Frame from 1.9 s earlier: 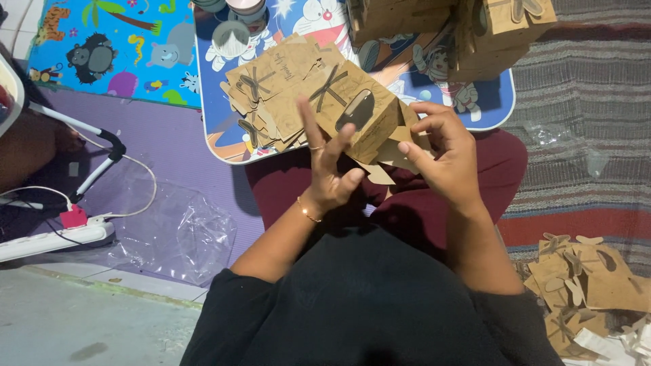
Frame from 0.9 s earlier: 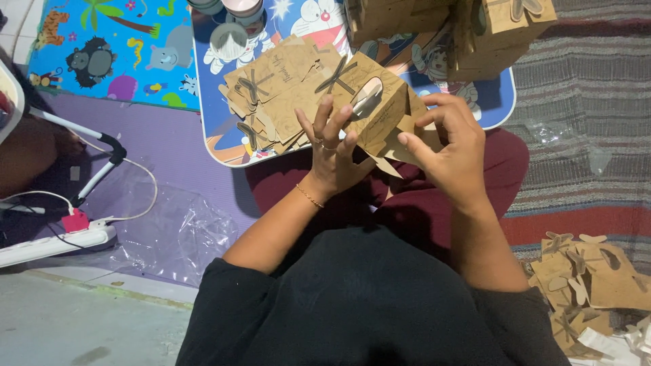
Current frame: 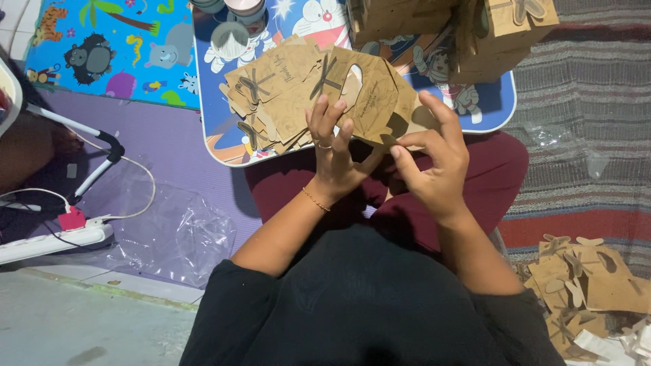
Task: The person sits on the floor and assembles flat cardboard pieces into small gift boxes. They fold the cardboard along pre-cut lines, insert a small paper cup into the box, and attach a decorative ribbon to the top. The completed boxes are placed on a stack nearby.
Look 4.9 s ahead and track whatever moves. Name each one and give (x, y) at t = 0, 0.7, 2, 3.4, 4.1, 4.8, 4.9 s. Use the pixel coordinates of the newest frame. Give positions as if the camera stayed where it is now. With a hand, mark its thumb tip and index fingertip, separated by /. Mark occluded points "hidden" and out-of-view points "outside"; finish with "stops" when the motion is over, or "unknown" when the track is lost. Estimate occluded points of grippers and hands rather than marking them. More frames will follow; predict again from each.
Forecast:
brown cardboard gift box: (370, 104) (370, 116) (378, 132) (382, 141) stops
left hand: (389, 143)/(352, 120) (361, 145)/(308, 72) (360, 147)/(334, 88) (375, 164)/(341, 106) (382, 167)/(344, 110) (374, 163)/(340, 104) (370, 161)/(339, 102)
right hand: (394, 143)/(401, 141) (393, 144)/(404, 143) (397, 145)/(483, 95) (399, 159)/(414, 103) (385, 150)/(409, 112) (408, 148)/(410, 107) (409, 147)/(414, 105)

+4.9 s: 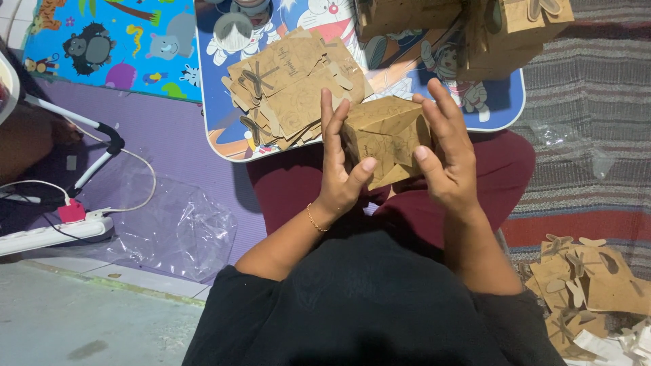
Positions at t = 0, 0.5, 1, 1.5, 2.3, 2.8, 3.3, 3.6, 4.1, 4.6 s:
brown cardboard gift box: (387, 140) (384, 142) (383, 144) (383, 118) (356, 128) (324, 131) (259, 134) (247, 131) (253, 118) (270, 116)
small pink cup: outside outside outside outside outside outside outside outside outside (279, 67)
left hand: (376, 160)/(345, 98) (368, 159)/(345, 101) (358, 154)/(339, 95) (350, 160)/(341, 115) (294, 142)/(316, 84) (274, 116)/(309, 90) (205, 119)/(241, 97) (196, 117)/(229, 93) (204, 109)/(232, 84) (223, 108)/(245, 82)
right hand: (416, 146)/(423, 103) (407, 146)/(414, 109) (409, 146)/(423, 88) (386, 165)/(425, 117) (381, 203)/(401, 188) (349, 163)/(350, 154) (261, 23)/(250, 10) (271, 24)/(262, 12) outside/(263, 2) (317, 73)/(305, 82)

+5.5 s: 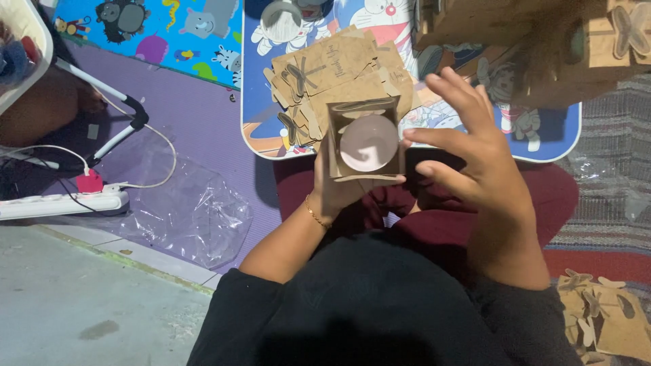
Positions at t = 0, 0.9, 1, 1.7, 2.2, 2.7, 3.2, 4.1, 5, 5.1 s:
brown cardboard gift box: (366, 141) (390, 144) (393, 145) (388, 153) (392, 146) (403, 150) (409, 163) (410, 178) (415, 142) (416, 141)
small pink cup: (368, 143) (390, 146) (392, 148) hidden hidden hidden hidden hidden hidden hidden
left hand: (330, 126)/(382, 117) (348, 128)/(369, 120) (349, 129)/(356, 108) (381, 162)/(346, 100) (383, 155)/(353, 101) (371, 166)/(380, 131) (386, 162)/(399, 119) (401, 171)/(388, 154) (393, 127)/(375, 127) (390, 125)/(374, 118)
right hand: (417, 164)/(408, 138) (407, 180)/(416, 147) (401, 182)/(412, 144) (399, 196)/(401, 166) (419, 173)/(418, 161) (426, 154)/(431, 153) (414, 162)/(424, 154) (425, 179)/(425, 177) (417, 166)/(425, 133) (427, 163)/(426, 137)

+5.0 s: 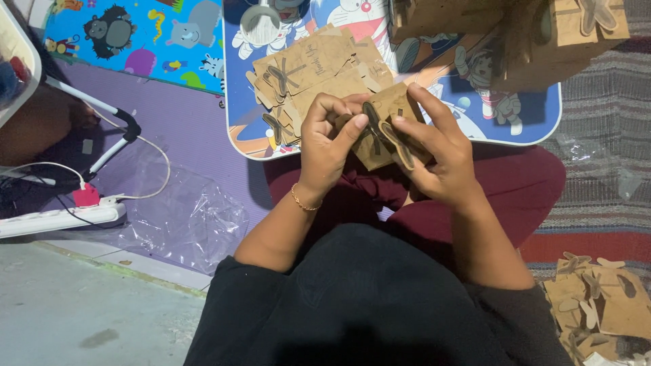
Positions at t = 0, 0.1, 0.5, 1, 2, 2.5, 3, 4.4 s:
brown cardboard gift box: (388, 129) (389, 128) (385, 127) (385, 130) (382, 132) (383, 135) (385, 136) (378, 119)
left hand: (365, 116)/(349, 117) (363, 114)/(347, 109) (357, 111)/(344, 101) (363, 116)/(353, 107) (371, 114)/(363, 108) (380, 121)/(371, 113) (387, 131)/(372, 97) (369, 98)/(380, 94)
right hand: (392, 152)/(396, 120) (400, 149)/(398, 124) (404, 155)/(400, 142) (401, 174)/(393, 146) (389, 177)/(381, 169) (384, 176)/(378, 171) (381, 180)/(392, 164) (381, 141)/(388, 130)

